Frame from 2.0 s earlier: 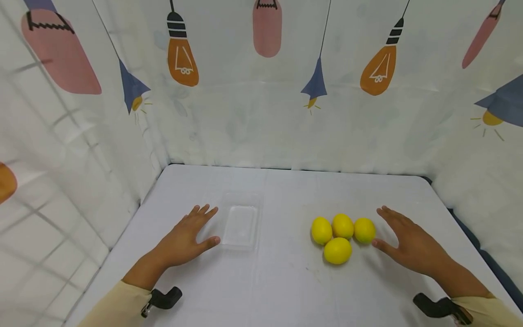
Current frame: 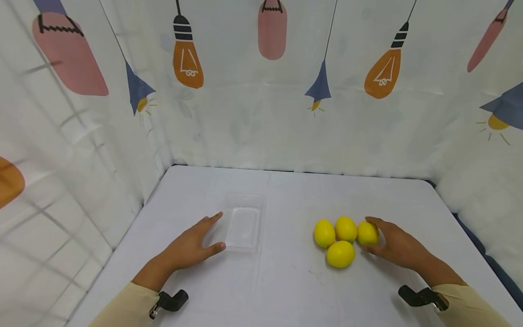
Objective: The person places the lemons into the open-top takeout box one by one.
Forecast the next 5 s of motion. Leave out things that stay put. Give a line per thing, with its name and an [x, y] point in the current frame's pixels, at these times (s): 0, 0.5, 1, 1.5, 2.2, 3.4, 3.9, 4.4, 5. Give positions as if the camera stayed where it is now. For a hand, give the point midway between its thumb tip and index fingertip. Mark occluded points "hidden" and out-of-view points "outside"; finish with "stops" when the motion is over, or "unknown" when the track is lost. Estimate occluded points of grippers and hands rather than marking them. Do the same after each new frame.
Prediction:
yellow lemon: [368, 233] [370, 232] [365, 224] [355, 217] [337, 211] [303, 210] [291, 210] [280, 212] [267, 214]
right hand: [359, 236] [361, 235] [358, 226] [346, 220] [329, 214] [293, 212] [281, 213] [269, 214] [256, 216]

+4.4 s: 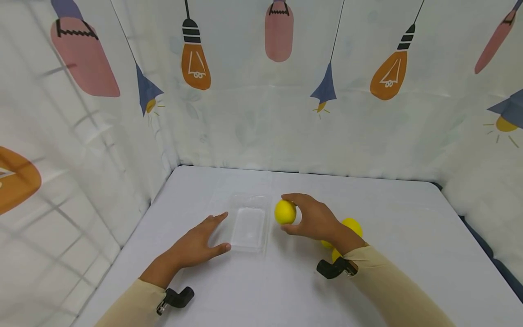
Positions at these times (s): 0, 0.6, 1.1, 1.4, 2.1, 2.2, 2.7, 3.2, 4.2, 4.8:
yellow lemon: [285, 213] [273, 214] [264, 216] [259, 218] [248, 222] [246, 223] [242, 227] [240, 231] stops
right hand: [274, 214] [262, 216] [252, 218] [247, 220] [236, 225] [234, 226] [229, 230] [228, 232] [245, 226] [270, 224]

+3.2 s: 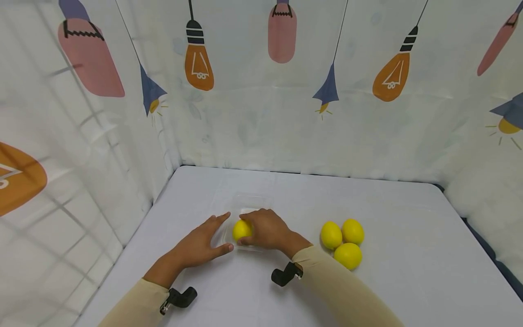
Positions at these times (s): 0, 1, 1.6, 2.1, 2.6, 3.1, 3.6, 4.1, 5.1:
right hand: [230, 232] [247, 226] [273, 224] [294, 222] [320, 222] [341, 225] [347, 229] [345, 228] [343, 228]

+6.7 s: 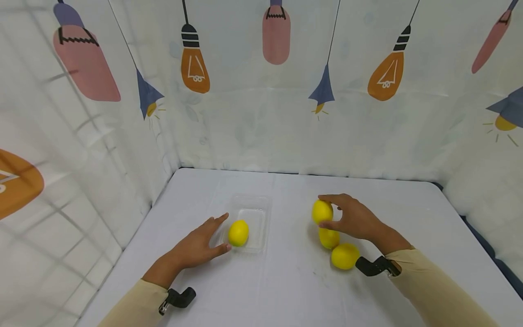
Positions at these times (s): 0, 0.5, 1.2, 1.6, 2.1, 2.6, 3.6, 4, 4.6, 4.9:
yellow lemon: [322, 213] [306, 213] [288, 217] [280, 220] [269, 221] [261, 225] [256, 230] stops
right hand: [312, 213] [295, 213] [277, 218] [268, 221] [258, 223] [248, 225] [244, 230] [244, 234] [246, 231] [250, 231]

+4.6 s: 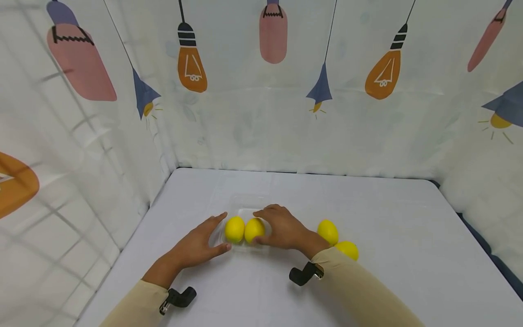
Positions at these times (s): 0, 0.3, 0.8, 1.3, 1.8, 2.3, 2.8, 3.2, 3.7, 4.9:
yellow lemon: [328, 233] [328, 233] [328, 233] [328, 233] [328, 233] [328, 233] [328, 233] [326, 233] [323, 232] [301, 213]
right hand: [245, 230] [248, 230] [264, 227] [282, 225] [301, 226] [315, 230] [319, 233] [317, 232] [317, 232] [292, 213]

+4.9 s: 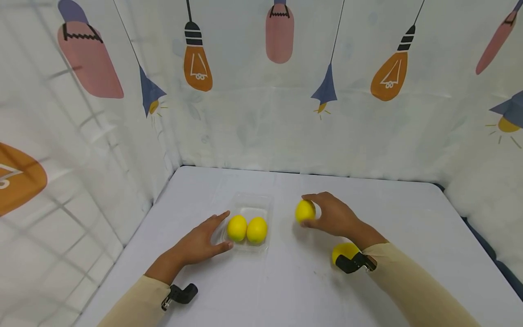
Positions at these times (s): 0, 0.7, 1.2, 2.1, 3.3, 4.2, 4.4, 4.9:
yellow lemon: [306, 213] [288, 206] [278, 203] [263, 203] [251, 206] stops
right hand: [295, 213] [276, 206] [267, 204] [252, 203] [239, 206] [239, 209] [239, 208] [246, 211]

